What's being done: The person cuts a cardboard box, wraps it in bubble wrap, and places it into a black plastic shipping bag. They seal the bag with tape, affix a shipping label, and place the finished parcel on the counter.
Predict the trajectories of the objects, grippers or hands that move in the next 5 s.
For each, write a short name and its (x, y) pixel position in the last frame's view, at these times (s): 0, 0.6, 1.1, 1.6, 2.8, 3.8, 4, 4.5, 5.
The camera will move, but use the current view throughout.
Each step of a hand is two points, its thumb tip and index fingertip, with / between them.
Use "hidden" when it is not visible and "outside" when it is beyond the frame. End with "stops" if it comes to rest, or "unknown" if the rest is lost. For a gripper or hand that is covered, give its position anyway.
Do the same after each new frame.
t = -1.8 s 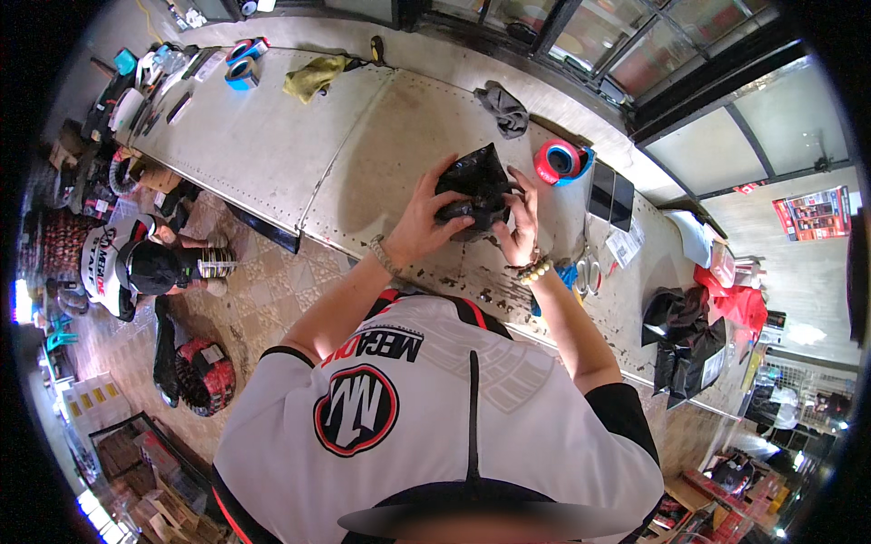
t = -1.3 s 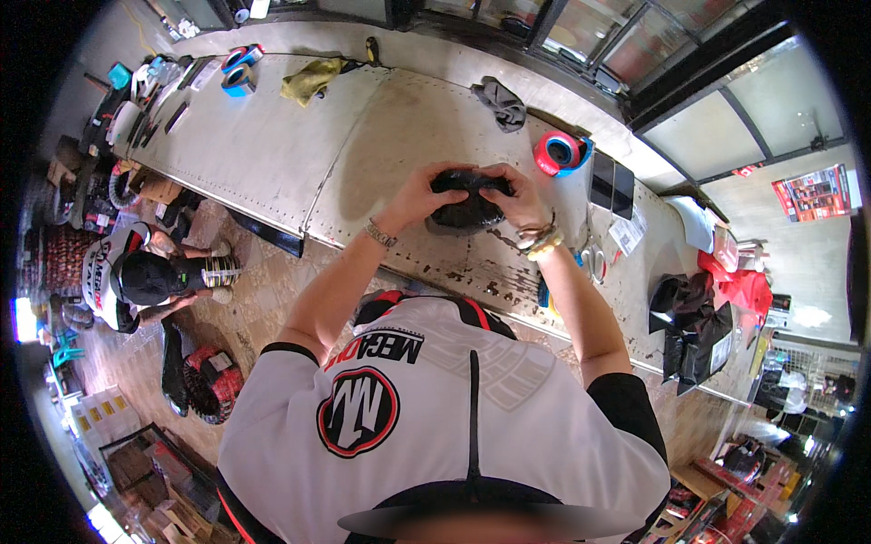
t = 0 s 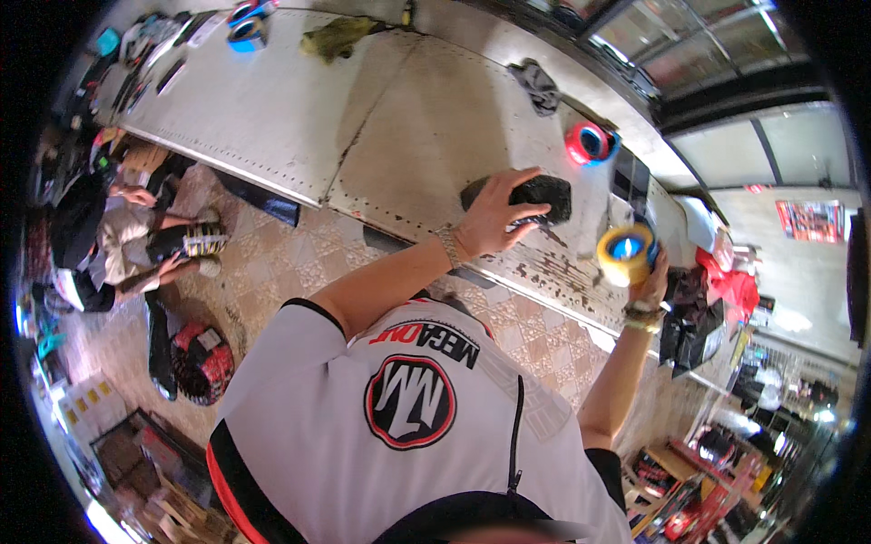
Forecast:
black bubble-wrapped box: (535, 200) (534, 207) (548, 208) (546, 205) (535, 177) (484, 155) (488, 160) (478, 167) hidden
blue dispenser with yellowish clear tape: (627, 252) (593, 254) (577, 301) (581, 302) (565, 264) (594, 284) (576, 274) (569, 281) (569, 281)
black plastic shipping bag: (686, 292) (686, 292) (686, 292) (686, 292) (686, 292) (686, 292) (686, 292) (685, 284) (658, 187)
left hand: (535, 227)/(551, 210) (535, 231)/(541, 219) (528, 212)/(524, 196) (525, 214)/(526, 186) (505, 200)/(524, 150) (499, 206)/(507, 157) (477, 201)/(510, 148) (491, 177)/(444, 135) (553, 175)/(543, 157)
right hand: (665, 252)/(658, 239) (590, 233)/(597, 202) (568, 298)/(583, 261) (574, 286)/(588, 253) (546, 260)/(558, 227) (557, 290)/(573, 272) (545, 295)/(545, 271) (654, 265)/(657, 276) (560, 196)/(569, 165)

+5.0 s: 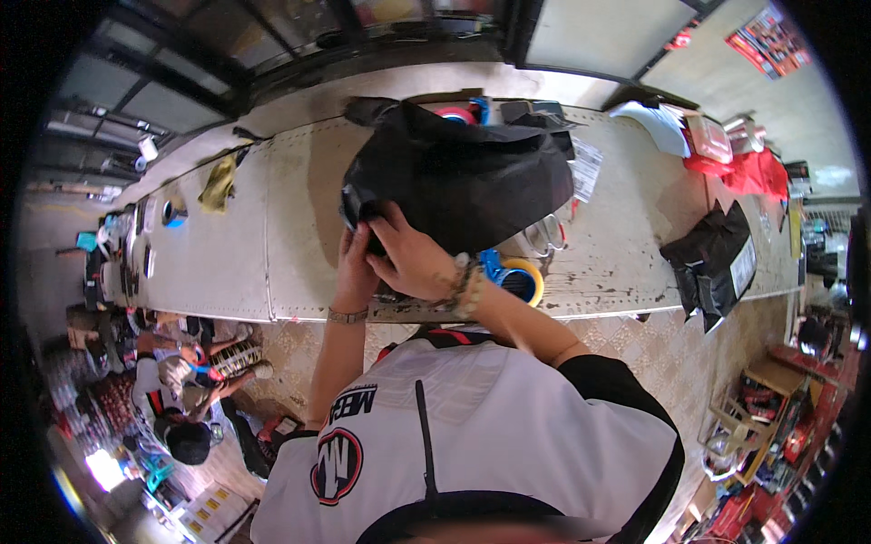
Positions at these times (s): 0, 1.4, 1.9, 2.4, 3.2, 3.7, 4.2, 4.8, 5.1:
black plastic shipping bag: (456, 177) (291, 177) (303, 143) (321, 133) (296, 208) (332, 209) (313, 223) (324, 240) (320, 242)
left hand: (363, 235)/(371, 207) (399, 399)/(407, 401) (404, 408)/(413, 408) (411, 414)/(421, 413) stops
right hand: (372, 257)/(364, 219) (342, 239)/(335, 224) (349, 160)/(339, 130) (370, 122)/(370, 101) (322, 283)/(317, 254) (327, 250)/(326, 221) (317, 272)/(312, 234) (323, 282)/(310, 242) (321, 283)/(310, 241)

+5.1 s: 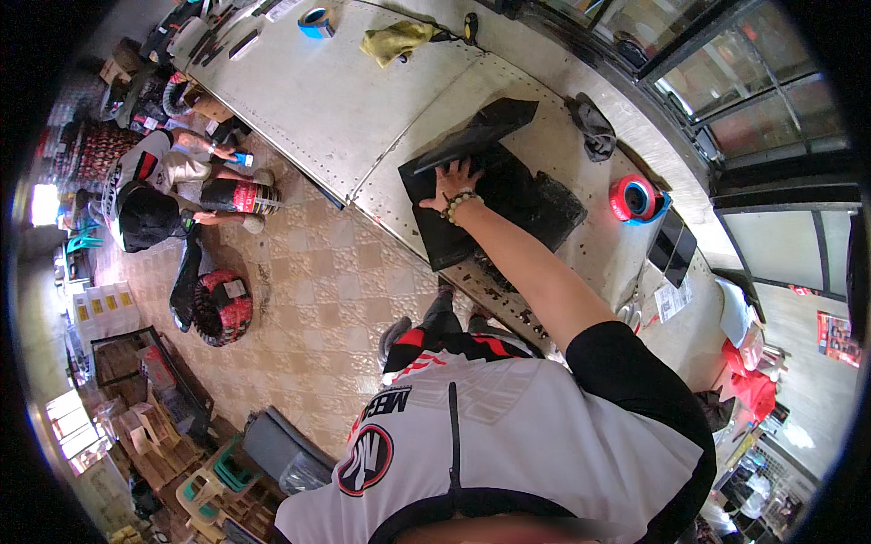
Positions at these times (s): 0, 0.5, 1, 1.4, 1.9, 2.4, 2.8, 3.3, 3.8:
black bubble-wrapped box: (544, 218) (544, 218) (544, 218) (530, 234) (532, 299) (515, 282) (520, 279) (515, 288) (570, 281)
black plastic shipping bag: (470, 177) (470, 161) (468, 136) (472, 137) (473, 161) (484, 185) (485, 180) (501, 179) (522, 194)
left hand: (386, 379)/(391, 383) (432, 201)/(435, 196) (439, 111)/(417, 90) (456, 212)/(461, 194) (434, 236)/(441, 216) (435, 212)/(436, 209) (428, 227)/(435, 219) (449, 235)/(464, 201) (534, 249)/(549, 206)
right hand: (422, 207)/(441, 163) (425, 196)/(444, 155) (440, 244)/(451, 212) (559, 241)/(582, 219) (569, 334)/(567, 324) (549, 310)/(542, 303) (554, 304)/(546, 299) (559, 305)/(548, 303) (564, 301)/(586, 291)

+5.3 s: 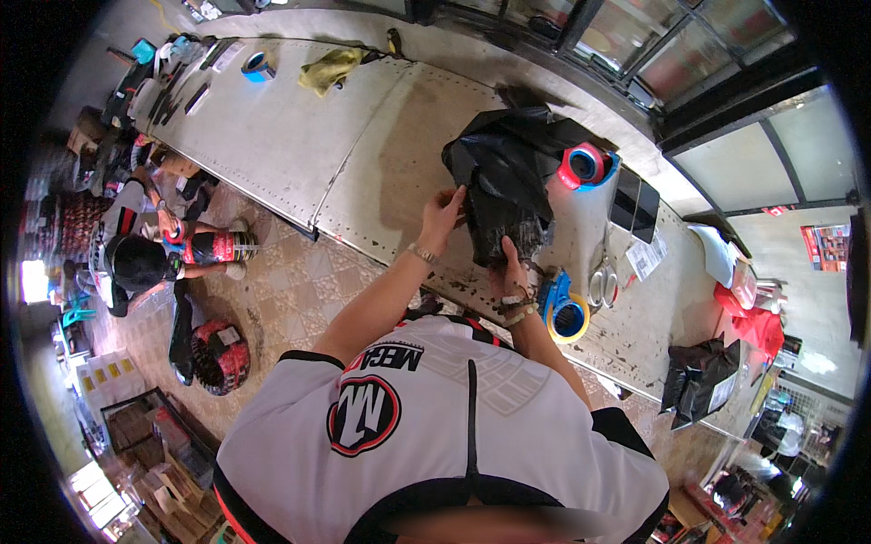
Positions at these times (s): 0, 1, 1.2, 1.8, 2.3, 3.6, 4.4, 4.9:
black plastic shipping bag: (506, 160) (428, 202) (420, 211) (466, 193) (462, 186) (455, 181) (456, 180) (450, 187)
left hand: (460, 192)/(462, 196) (521, 222)/(519, 210) (515, 213)/(509, 206) (454, 234)/(432, 219) (450, 272)/(442, 268) (450, 280)/(428, 261) (431, 251)/(424, 248) (423, 268)/(415, 259)
right hand: (506, 239)/(502, 235) (477, 257)/(499, 236) (472, 263)/(490, 234) (474, 219)/(466, 215) (467, 211)/(456, 212) (505, 179)/(519, 169) (529, 215)/(539, 211) (486, 245)/(489, 238)

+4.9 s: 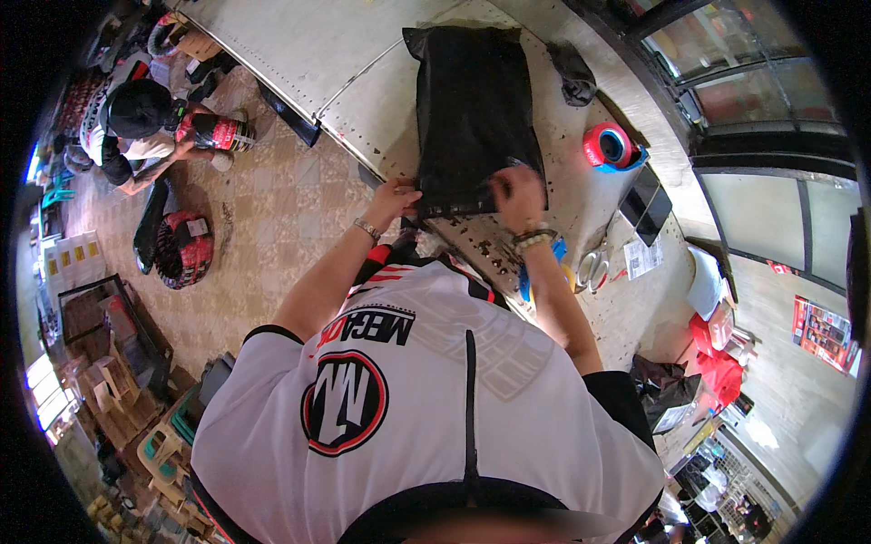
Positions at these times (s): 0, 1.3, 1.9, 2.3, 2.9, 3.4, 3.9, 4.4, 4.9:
black plastic shipping bag: (474, 120) (467, 121) (467, 119) (472, 93) stops
left hand: (419, 192)/(413, 182) (407, 186)/(447, 170) (410, 190)/(448, 180) (420, 123)/(418, 124) (399, 79)/(397, 93) (406, 84)/(398, 85) (450, 90)/(429, 68) (469, 184)/(465, 172) (533, 259)/(539, 256)
right hand: (492, 188)/(497, 181) (589, 233)/(588, 223) (532, 166)/(517, 147) (528, 143)/(529, 141) (541, 106)/(541, 114) (523, 115)/(530, 117) (548, 139)/(561, 124) (622, 382)/(625, 387) (554, 396)/(558, 395)

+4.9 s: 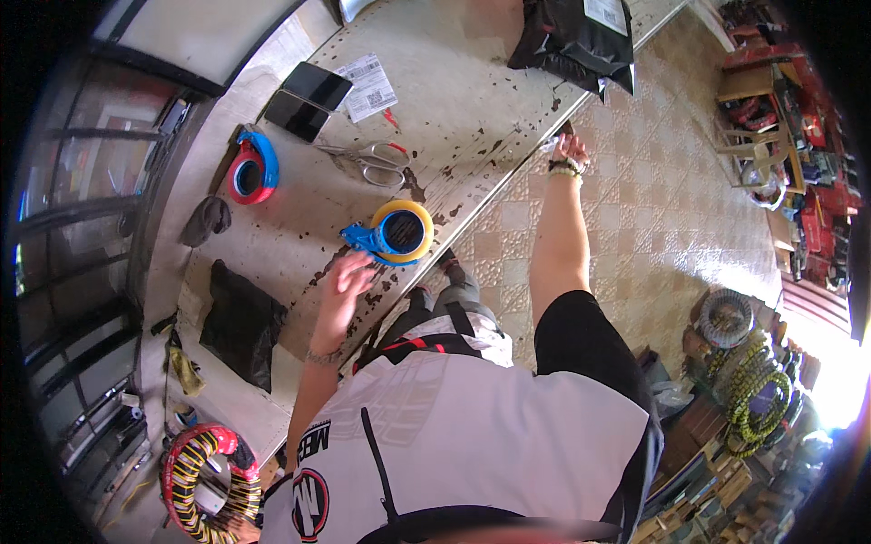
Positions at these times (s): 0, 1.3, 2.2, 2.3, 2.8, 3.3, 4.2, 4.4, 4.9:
left hand: (364, 271)/(365, 255) (510, 166)/(491, 143) (481, 172)/(484, 158) (458, 184)/(466, 170) (376, 261)/(379, 245) (338, 297)/(335, 280) (360, 302)/(359, 288) stops
right hand: (583, 151)/(583, 144) (527, 175)/(529, 167) (559, 126)/(561, 128) (552, 133)/(555, 133) (553, 141)/(574, 142) (559, 135)/(565, 137) (566, 133)/(573, 133) stops

